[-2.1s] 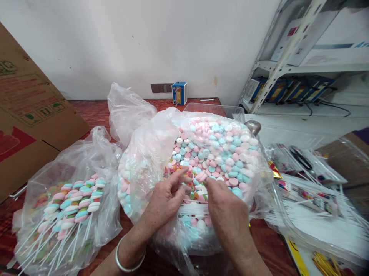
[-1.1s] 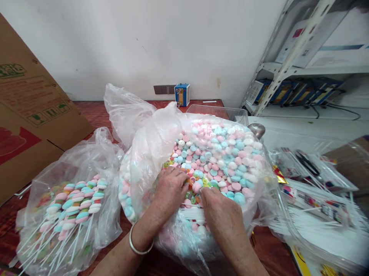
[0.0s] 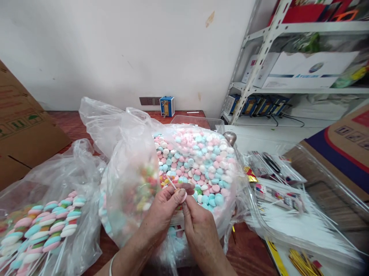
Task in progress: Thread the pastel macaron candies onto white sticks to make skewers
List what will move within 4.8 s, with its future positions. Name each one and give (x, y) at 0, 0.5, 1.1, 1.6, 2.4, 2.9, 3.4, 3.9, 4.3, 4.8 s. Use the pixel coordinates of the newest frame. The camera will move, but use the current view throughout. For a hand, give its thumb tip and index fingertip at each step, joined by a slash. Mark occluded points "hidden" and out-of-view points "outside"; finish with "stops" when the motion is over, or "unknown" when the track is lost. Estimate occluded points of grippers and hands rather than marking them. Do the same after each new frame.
white stick candy skewer: (179, 192) (203, 181) (203, 187) (208, 193) (194, 203) (186, 196) (179, 195) (172, 189) (172, 186) (178, 186)
orange gummy ring: hidden hidden (198, 183) (204, 186) (190, 195) (184, 192) (174, 192) (168, 186) (168, 184) (173, 183)
blue and white macaron candy: hidden hidden hidden (185, 177) (184, 179) (181, 188) (170, 190) (164, 185) (164, 182) (168, 178)
left hand: (186, 189)/(191, 186) (194, 188)/(200, 191) (205, 182)/(199, 184) (190, 178)/(183, 173) (185, 184)/(186, 174) (178, 192)/(185, 182) (139, 184)/(143, 178) (150, 181)/(154, 182) (150, 174)/(153, 174) (162, 173)/(161, 170)
right hand: (185, 200)/(178, 210) (206, 186)/(204, 188) (204, 191)/(204, 189) (203, 200)/(197, 197) (192, 207)/(183, 221) (186, 198)/(183, 212) (188, 199)/(185, 200) (184, 195)/(181, 200) (178, 188)/(180, 199) (183, 189)/(183, 197)

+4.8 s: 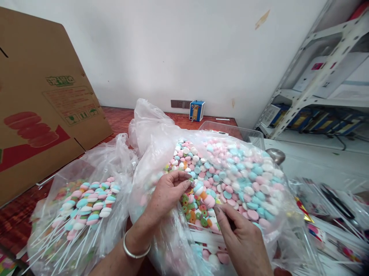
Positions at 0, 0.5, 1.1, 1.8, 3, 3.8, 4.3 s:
white stick candy skewer: (209, 201) (208, 203) (203, 208) (222, 191) (217, 184) (219, 217) (217, 216)
orange gummy ring: (204, 195) (204, 195) (199, 201) (219, 185) (216, 178) (216, 212) (216, 211)
blue and white macaron candy: (198, 189) (200, 188) (195, 193) (217, 179) (215, 172) (212, 203) (212, 203)
pastel macaron candy: hidden hidden hidden hidden (208, 191) (201, 182) (205, 188)
left hand: (193, 182)/(192, 179) (195, 183)/(193, 182) (194, 179)/(201, 186) (202, 178)/(207, 177) (209, 193)/(207, 192) (207, 188)/(201, 178) (208, 196)/(207, 185)
right hand: (216, 207)/(212, 215) (215, 213)/(209, 219) (210, 222)/(201, 218) (218, 201)/(214, 212) (212, 191)/(209, 188) (223, 230)/(221, 254) (222, 226)/(212, 244)

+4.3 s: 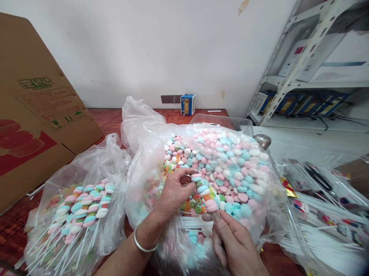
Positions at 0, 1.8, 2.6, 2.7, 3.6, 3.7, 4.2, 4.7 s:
white stick candy skewer: hidden hidden (204, 200) (205, 201) (234, 196) (236, 197) (234, 195) (231, 194)
blue macaron candy: hidden hidden hidden hidden hidden hidden (201, 186) (209, 190)
right hand: (213, 210)/(205, 228) (204, 219)/(203, 221) (218, 213)/(208, 205) (217, 213)/(207, 206) (240, 207)/(234, 195) (241, 209)/(236, 199) (206, 195)/(203, 196) (213, 192)/(214, 194)

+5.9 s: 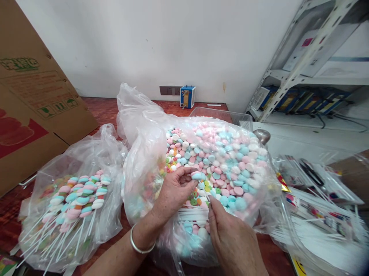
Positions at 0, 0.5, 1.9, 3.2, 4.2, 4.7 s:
white stick candy skewer: (206, 195) (202, 191) (191, 168) (194, 172) (194, 183) (221, 165)
blue macaron candy: (198, 176) (200, 178) (191, 167) (194, 170) (193, 182) (221, 165)
left hand: (202, 181)/(198, 171) (197, 189)/(204, 182) (171, 160)/(176, 160) (188, 161)/(186, 161) (193, 169)/(202, 177) (213, 174)/(217, 175)
right hand: (212, 210)/(205, 200) (205, 210)/(199, 206) (195, 170)/(199, 182) (197, 176)/(205, 192) (200, 197)/(190, 197) (223, 175)/(218, 174)

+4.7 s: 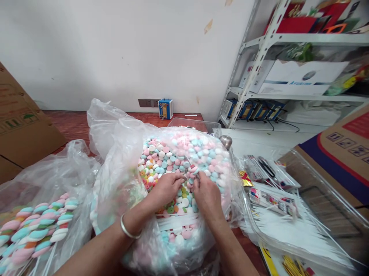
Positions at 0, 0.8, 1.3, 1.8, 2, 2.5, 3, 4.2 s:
white stick candy skewer: (194, 170) (198, 184) (194, 204) (189, 199) (189, 199) (185, 197) (182, 192) (176, 189)
blue macaron candy: (194, 170) (198, 185) (196, 206) (190, 201) (190, 201) (185, 198) (183, 192) (178, 193)
red gummy ring: hidden (194, 181) (193, 201) (186, 195) (186, 194) (182, 192) (180, 189) (174, 187)
pink and white macaron candy: hidden hidden (182, 182) (172, 176) (173, 178) (176, 181) (176, 186) (172, 181)
left hand: (186, 179)/(190, 180) (198, 176)/(194, 176) (188, 186)/(188, 179) (177, 180)/(173, 173) (178, 181)/(175, 175) (177, 184)/(180, 175) (176, 191)/(182, 180) (155, 178)/(167, 169)
right hand: (196, 179)/(193, 179) (198, 184)/(197, 180) (190, 197)/(185, 185) (193, 207)/(189, 196) (194, 205)/(189, 197) (190, 202)/(183, 197) (186, 196)/(180, 193) (178, 201)/(173, 212)

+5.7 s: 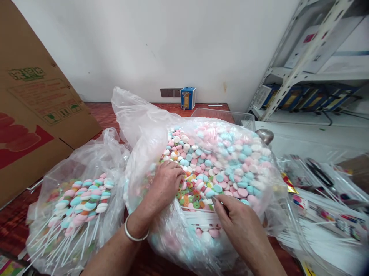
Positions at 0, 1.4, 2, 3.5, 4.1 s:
white stick candy skewer: (206, 190) (223, 184) (221, 186) (217, 171) (226, 175)
blue macaron candy: (209, 193) (225, 190) (223, 193) (219, 177) (227, 182)
red gummy ring: (204, 189) (223, 184) (221, 185) (216, 170) (225, 173)
pink and white macaron candy: (199, 185) (221, 177) (219, 178) (215, 163) (224, 166)
yellow gummy ring: hidden (218, 170) (215, 172) (213, 157) (223, 159)
blue macaron candy: hidden hidden hidden (204, 180) (213, 188)
left hand: (184, 174)/(187, 179) (191, 158)/(198, 159) (196, 153)/(202, 154) (214, 184)/(206, 176) (215, 185)/(212, 183)
right hand: (216, 200)/(217, 212) (224, 199)/(216, 205) (222, 201)/(216, 209) (217, 186)/(212, 190) (219, 190)/(215, 187)

